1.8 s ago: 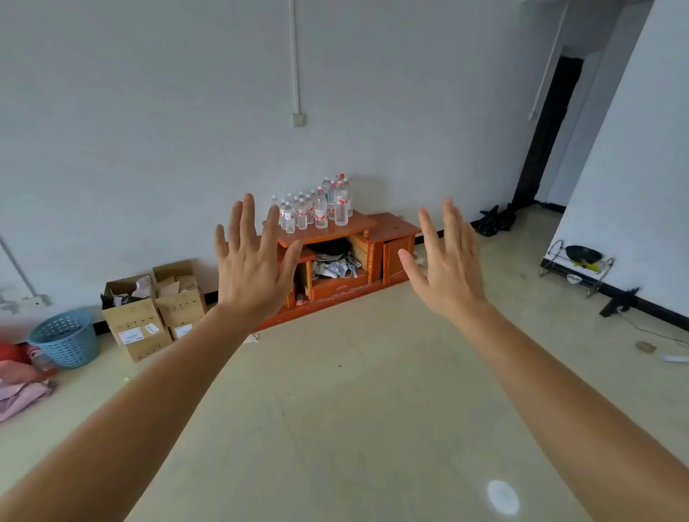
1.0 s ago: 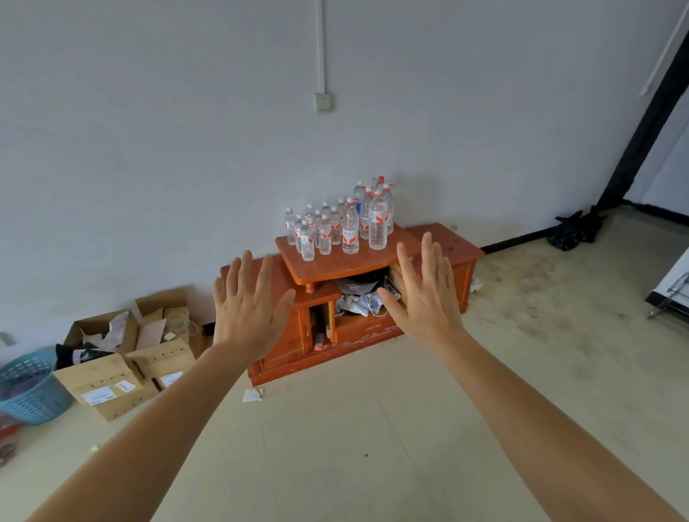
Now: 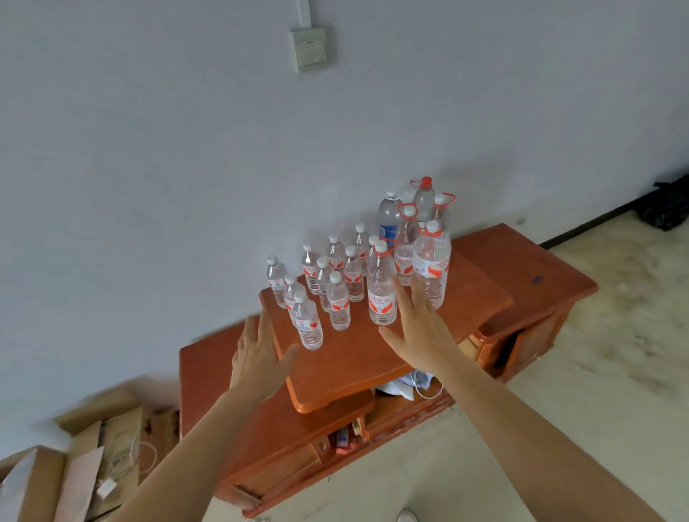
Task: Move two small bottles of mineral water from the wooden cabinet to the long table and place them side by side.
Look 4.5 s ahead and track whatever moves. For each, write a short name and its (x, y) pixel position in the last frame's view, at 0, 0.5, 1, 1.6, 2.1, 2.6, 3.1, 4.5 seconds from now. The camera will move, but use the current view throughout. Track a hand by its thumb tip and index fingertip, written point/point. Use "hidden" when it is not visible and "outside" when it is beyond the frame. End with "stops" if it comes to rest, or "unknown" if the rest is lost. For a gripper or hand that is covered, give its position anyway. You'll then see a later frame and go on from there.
small water bottle with red label: (308, 322) (308, 322) (308, 320) (339, 338) (382, 387) outside hidden hidden
small water bottle with red label: (293, 299) (293, 299) (298, 298) (302, 315) (313, 357) outside hidden hidden
left hand: (295, 340)/(261, 307) (277, 310)/(258, 306) (296, 273)/(299, 279) (310, 310)/(298, 296) (319, 351)/(308, 327) outside unknown
right hand: (377, 325)/(397, 270) (327, 314)/(340, 278) (296, 328)/(314, 308) (322, 341)/(346, 328) (360, 384)/(392, 385) unknown

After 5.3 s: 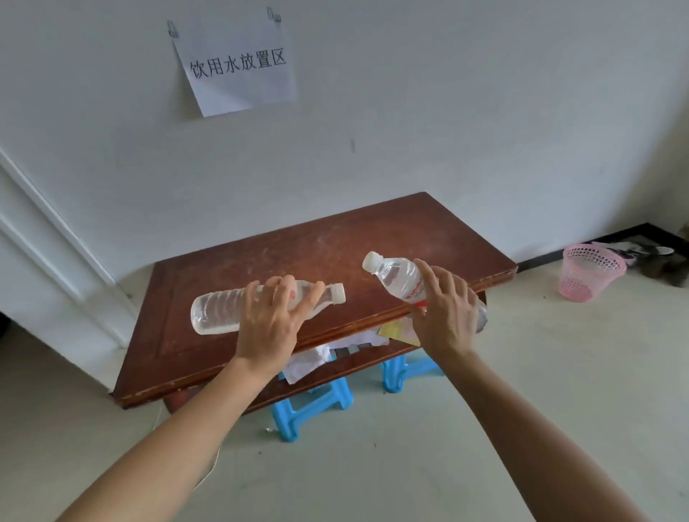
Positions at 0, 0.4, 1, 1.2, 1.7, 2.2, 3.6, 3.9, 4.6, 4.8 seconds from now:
small water bottle with red label: (424, 291) (369, 230) (306, 200) (298, 199) (285, 211) (278, 194) hidden hidden hidden hidden
small water bottle with red label: (264, 306) (261, 246) (246, 202) (246, 198) (248, 207) (251, 200) hidden hidden hidden hidden
left hand: (280, 306)/(309, 278) (278, 257)/(289, 226) (253, 216)/(245, 197) (256, 207)/(239, 196) (257, 218)/(240, 206) (224, 209)/(209, 209) unknown
right hand: (415, 310)/(419, 263) (360, 245)/(365, 210) (302, 209)/(310, 190) (288, 203)/(306, 192) (280, 217)/(290, 203) (275, 196)/(283, 182) unknown

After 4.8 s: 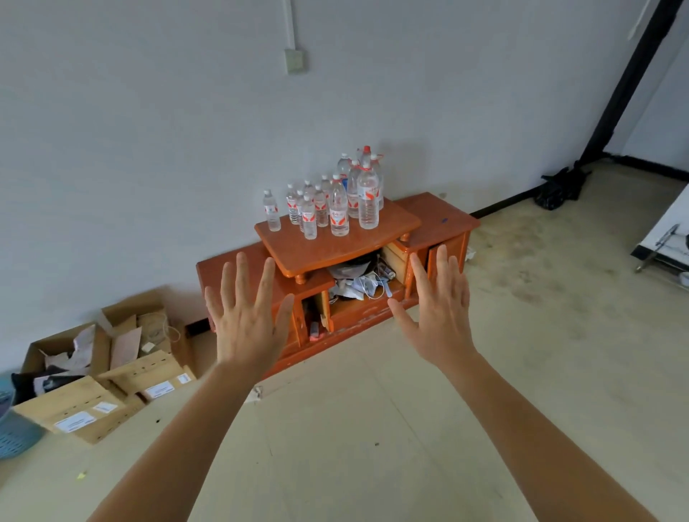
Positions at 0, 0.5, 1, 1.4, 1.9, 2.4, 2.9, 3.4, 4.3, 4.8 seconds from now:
small water bottle with red label: (271, 211) (271, 211) (271, 211) (271, 211) (270, 208) (277, 224) (285, 228) (331, 143) (648, 260) hidden
small water bottle with red label: (309, 217) (309, 217) (309, 217) (309, 217) (309, 217) (310, 216) (320, 227) (378, 165) outside hidden
left hand: (288, 294)/(267, 261) (307, 196)/(288, 181) (283, 188)/(266, 176) (275, 192)/(257, 184) (284, 208)/(258, 209) (286, 221)/(269, 223) (291, 226)/(277, 225) (334, 152)/(323, 135) (625, 283)/outside unknown
right hand: (393, 297)/(418, 255) (366, 208)/(382, 180) (318, 180)/(332, 162) (301, 196)/(315, 176) (299, 218)/(318, 205) (301, 219)/(315, 211) (311, 228)/(325, 222) (367, 172)/(385, 159) outside unknown

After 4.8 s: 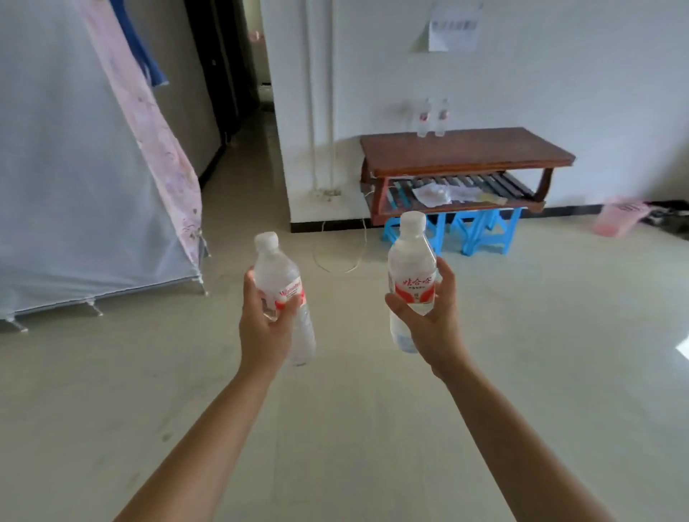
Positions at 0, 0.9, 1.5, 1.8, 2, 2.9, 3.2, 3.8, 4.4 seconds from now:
small water bottle with red label: (284, 299) (499, 155) (504, 112) (506, 104) (500, 90) (422, 113) (422, 115) (454, 83) hidden
small water bottle with red label: (412, 282) (580, 163) (576, 114) (561, 111) (543, 99) (466, 118) (466, 119) hidden hidden
left hand: (302, 293)/(270, 266) (501, 163)/(507, 133) (505, 123)/(517, 97) (507, 113)/(516, 91) (500, 99)/(500, 79) (427, 116)/(415, 112) (428, 119)/(414, 114) (446, 82)/(436, 78) (461, 94)/(451, 86)
right hand: (389, 296)/(427, 258) (568, 179)/(601, 147) (567, 124)/(582, 97) (553, 120)/(565, 97) (538, 109)/(546, 86) (461, 118)/(472, 113) (461, 119)/(472, 115) (471, 84)/(474, 77) (455, 76)/(444, 68)

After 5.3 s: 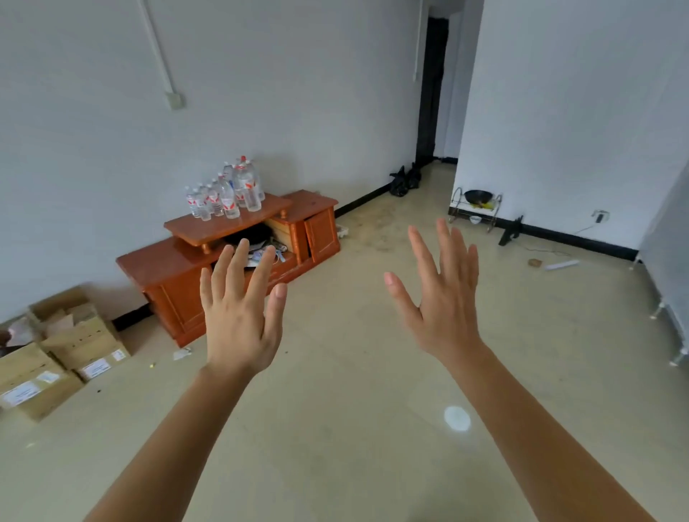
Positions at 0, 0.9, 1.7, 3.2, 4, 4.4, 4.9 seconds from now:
small water bottle with red label: (193, 201) (193, 201) (193, 201) (193, 201) (184, 209) (183, 210) (150, 181)
small water bottle with red label: (202, 206) (202, 206) (202, 206) (202, 206) (205, 208) (202, 203) (152, 172)
left hand: (276, 280)/(268, 252) (221, 174)/(205, 163) (224, 152)/(210, 146) (182, 199)/(174, 200) (193, 209)/(180, 210) (190, 209)/(177, 212) (158, 187)/(140, 177)
right hand: (391, 271)/(413, 228) (262, 169)/(269, 147) (247, 145)/(252, 131) (196, 204)/(203, 200) (202, 209)/(206, 204) (200, 204)/(202, 199) (158, 173)/(150, 166)

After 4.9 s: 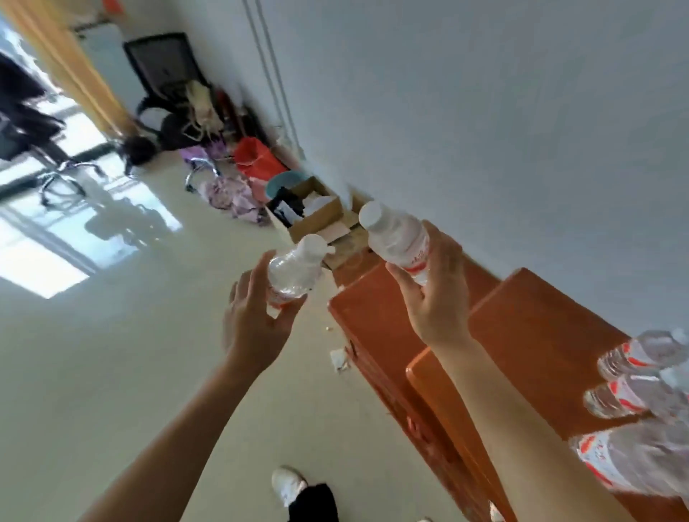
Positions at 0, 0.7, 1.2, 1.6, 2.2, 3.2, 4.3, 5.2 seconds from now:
small water bottle with red label: (293, 273) outside hidden hidden hidden hidden hidden hidden
small water bottle with red label: (401, 243) outside hidden hidden hidden hidden hidden hidden
right hand: (393, 263)/(425, 224) outside unknown

